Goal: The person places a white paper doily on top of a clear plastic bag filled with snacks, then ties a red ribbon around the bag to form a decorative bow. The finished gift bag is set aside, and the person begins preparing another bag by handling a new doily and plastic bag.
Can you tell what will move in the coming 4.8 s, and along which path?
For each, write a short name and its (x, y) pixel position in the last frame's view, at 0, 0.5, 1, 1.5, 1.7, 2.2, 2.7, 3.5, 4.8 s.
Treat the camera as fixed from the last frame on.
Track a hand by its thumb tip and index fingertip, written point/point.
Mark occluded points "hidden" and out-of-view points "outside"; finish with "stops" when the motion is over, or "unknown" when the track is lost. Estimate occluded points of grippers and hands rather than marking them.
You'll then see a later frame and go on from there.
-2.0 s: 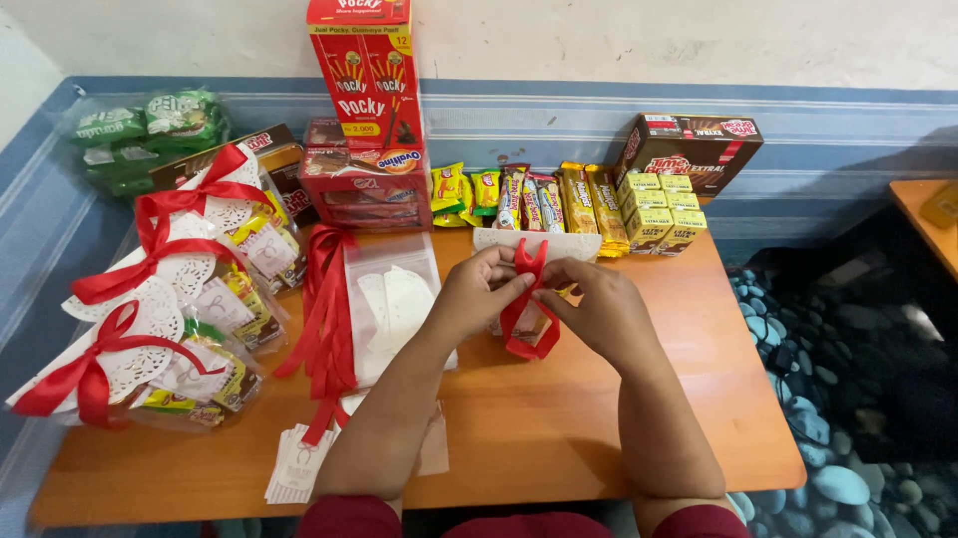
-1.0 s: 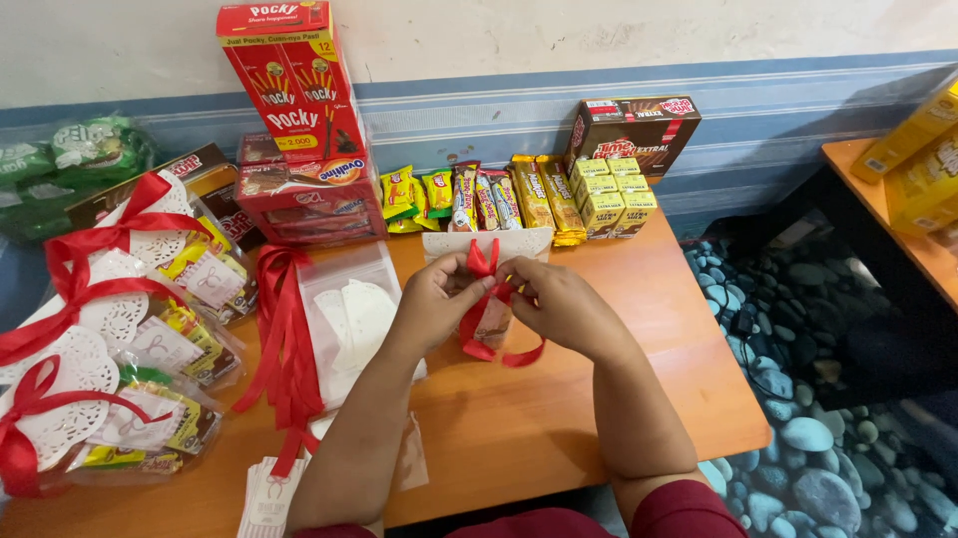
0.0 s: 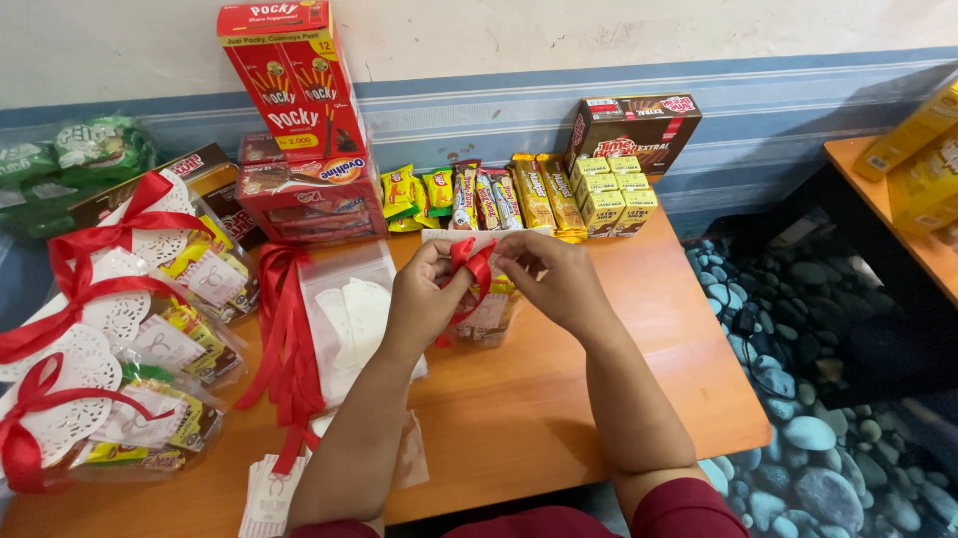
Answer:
red satin ribbon: (476, 265) (484, 268) (470, 264) (473, 268) (474, 265) (486, 247) (488, 243) (484, 250) (475, 253)
left hand: (471, 264)/(465, 257) (475, 258)/(475, 261) (477, 270)/(472, 257) (498, 286)/(491, 271) (488, 274)/(484, 265) (442, 254)/(447, 254) (431, 274)/(431, 285) (425, 291)/(443, 276) (460, 265)/(464, 266)
right hand: (503, 264)/(500, 247) (500, 262)/(496, 253) (496, 270)/(494, 258) (488, 278)/(491, 253) (494, 271)/(496, 251) (578, 233)/(560, 221) (615, 201)/(624, 180) (574, 278)/(577, 266) (522, 254)/(527, 249)

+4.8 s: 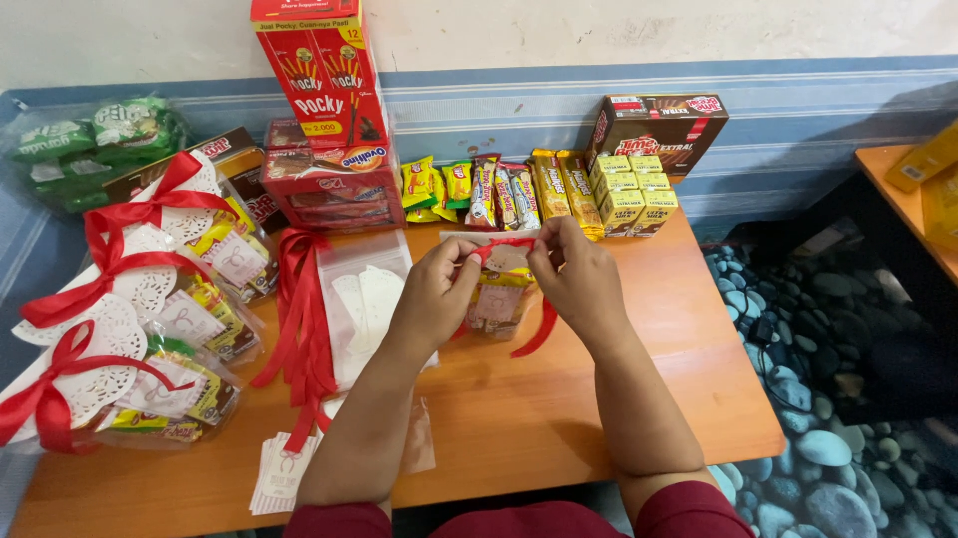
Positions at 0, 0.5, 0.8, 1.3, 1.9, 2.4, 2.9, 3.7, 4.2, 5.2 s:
left hand: (477, 256)/(481, 258) (492, 257)/(491, 269) (498, 254)/(496, 265) (490, 249)/(496, 241) (489, 244)/(491, 226) (486, 242)/(471, 214) (482, 253)/(492, 243) (503, 264)/(511, 240) (488, 248)/(493, 243) (499, 270)/(491, 260)
right hand: (539, 249)/(544, 243) (532, 264)/(526, 250) (539, 255)/(530, 251) (528, 240)/(527, 243) (522, 236)/(520, 228) (515, 243)/(504, 232) (508, 253)/(501, 250) (514, 252)/(527, 244) (510, 251)/(520, 244) (512, 271)/(507, 274)

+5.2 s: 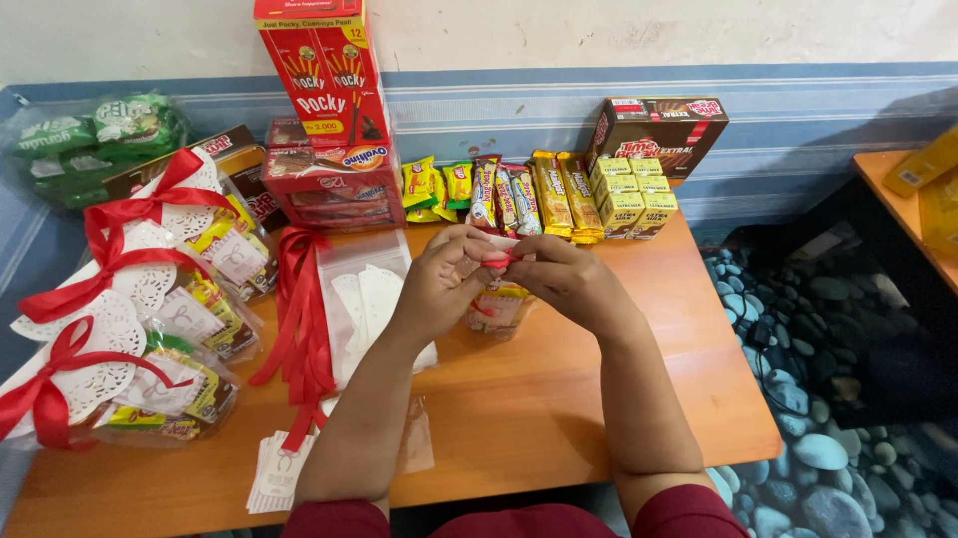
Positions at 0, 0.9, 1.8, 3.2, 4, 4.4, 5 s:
red satin ribbon: (498, 263) (501, 253) (503, 243) (507, 248) (491, 250) (497, 250) (501, 249)
left hand: (501, 271)/(493, 261) (505, 257)/(504, 253) (488, 250)/(490, 247) (464, 275)/(472, 264) (481, 293)/(495, 282) (465, 279)/(452, 275) (476, 247)/(469, 242)
right hand: (514, 272)/(509, 275) (512, 243)/(493, 221) (523, 236)/(525, 218) (562, 245)/(541, 239) (492, 254)/(515, 240) (519, 256)/(520, 233) (529, 237)/(526, 228)

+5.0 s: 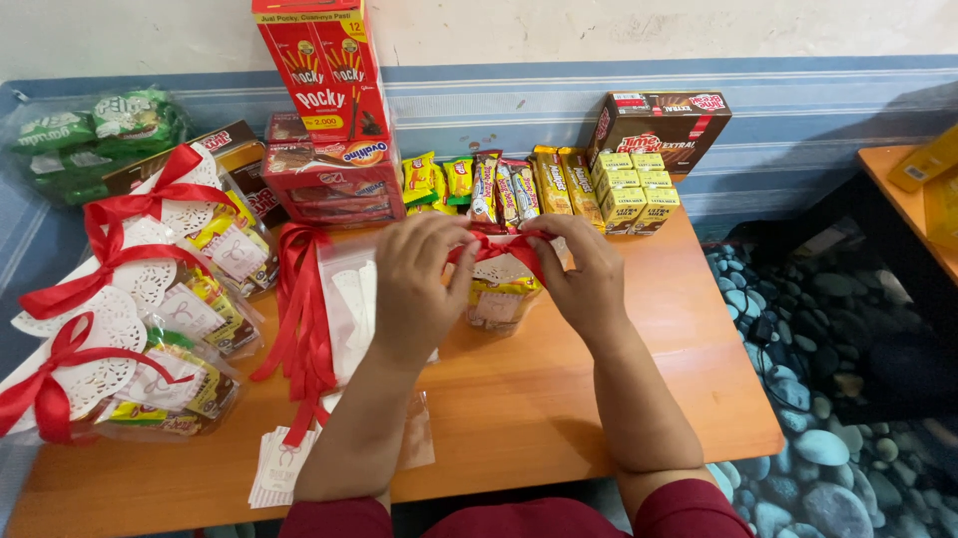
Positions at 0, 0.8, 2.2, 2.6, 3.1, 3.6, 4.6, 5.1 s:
red satin ribbon: (501, 245) (507, 249) (510, 253) (509, 246) (505, 250) (504, 251) (506, 249) (505, 223)
left hand: (476, 243)/(469, 239) (515, 283)/(485, 271) (510, 284)/(501, 282) (497, 298)/(490, 285) (505, 296)/(500, 284) (472, 243)/(447, 209) (461, 260)/(463, 248) (448, 237)/(446, 243)
right hand: (530, 233)/(527, 225) (508, 244)/(505, 230) (516, 235)/(519, 232) (529, 223)/(529, 246) (515, 228)/(524, 213) (544, 239)/(557, 204) (546, 267)/(545, 256) (557, 237)/(560, 234)

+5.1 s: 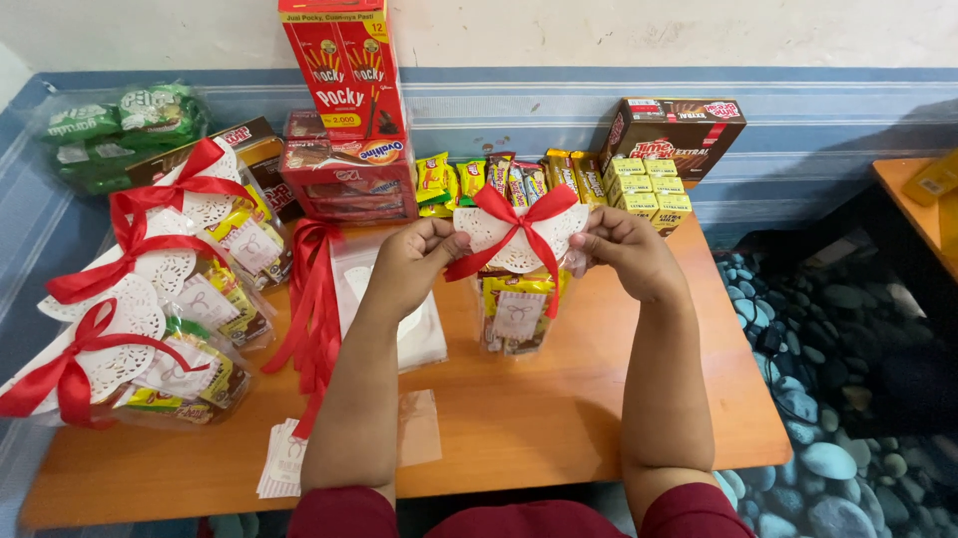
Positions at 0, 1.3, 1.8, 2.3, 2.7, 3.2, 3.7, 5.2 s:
clear snack gift bag with white doily top: (516, 279) (522, 280) (530, 268) (544, 256) (537, 246) (529, 242) (503, 231) (118, 469)
red satin ribbon: (521, 223) (529, 226) (528, 221) (555, 200) (543, 189) (541, 187) (512, 167) (47, 461)
left hand: (464, 234)/(462, 241) (470, 239)/(469, 240) (456, 244)/(463, 212) (529, 319)/(528, 275) (521, 313)/(520, 259) (518, 309)/(511, 262) (493, 306)/(484, 243) (185, 481)/(135, 463)
right hand: (572, 238)/(574, 235) (582, 239)/(583, 233) (595, 226)/(597, 219) (619, 211)/(615, 201) (527, 252)/(528, 244) (412, 451)/(403, 441) (404, 458)/(389, 445) (388, 457)/(384, 447)

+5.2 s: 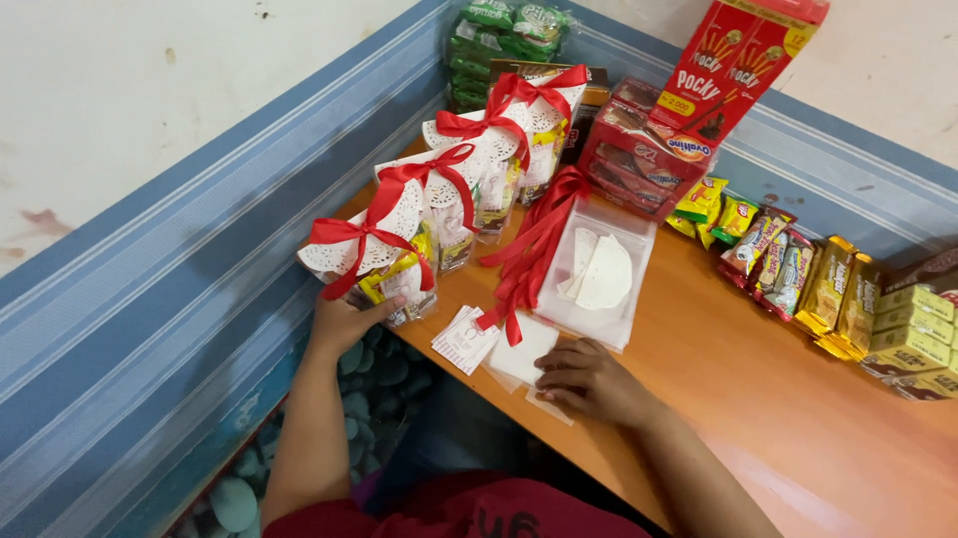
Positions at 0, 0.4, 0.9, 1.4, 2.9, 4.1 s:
clear snack gift bag with white doily top: (377, 266) (385, 256) (384, 245) stops
red satin ribbon: (364, 232) (372, 215) stops
flat clear plastic bag with folded doily: (597, 273) (597, 273) (597, 273) (597, 273) (602, 276) (813, 333)
left hand: (402, 304)/(376, 270) (413, 294)/(380, 266) (336, 312)/(265, 304) (583, 384)/(574, 367) (583, 421)/(598, 403) (754, 319)/(752, 274)
right hand: (541, 396)/(540, 387) (539, 396)/(539, 383) (536, 390)/(539, 383) (620, 300)/(647, 288) (641, 310)/(651, 292) (825, 386)/(846, 365)

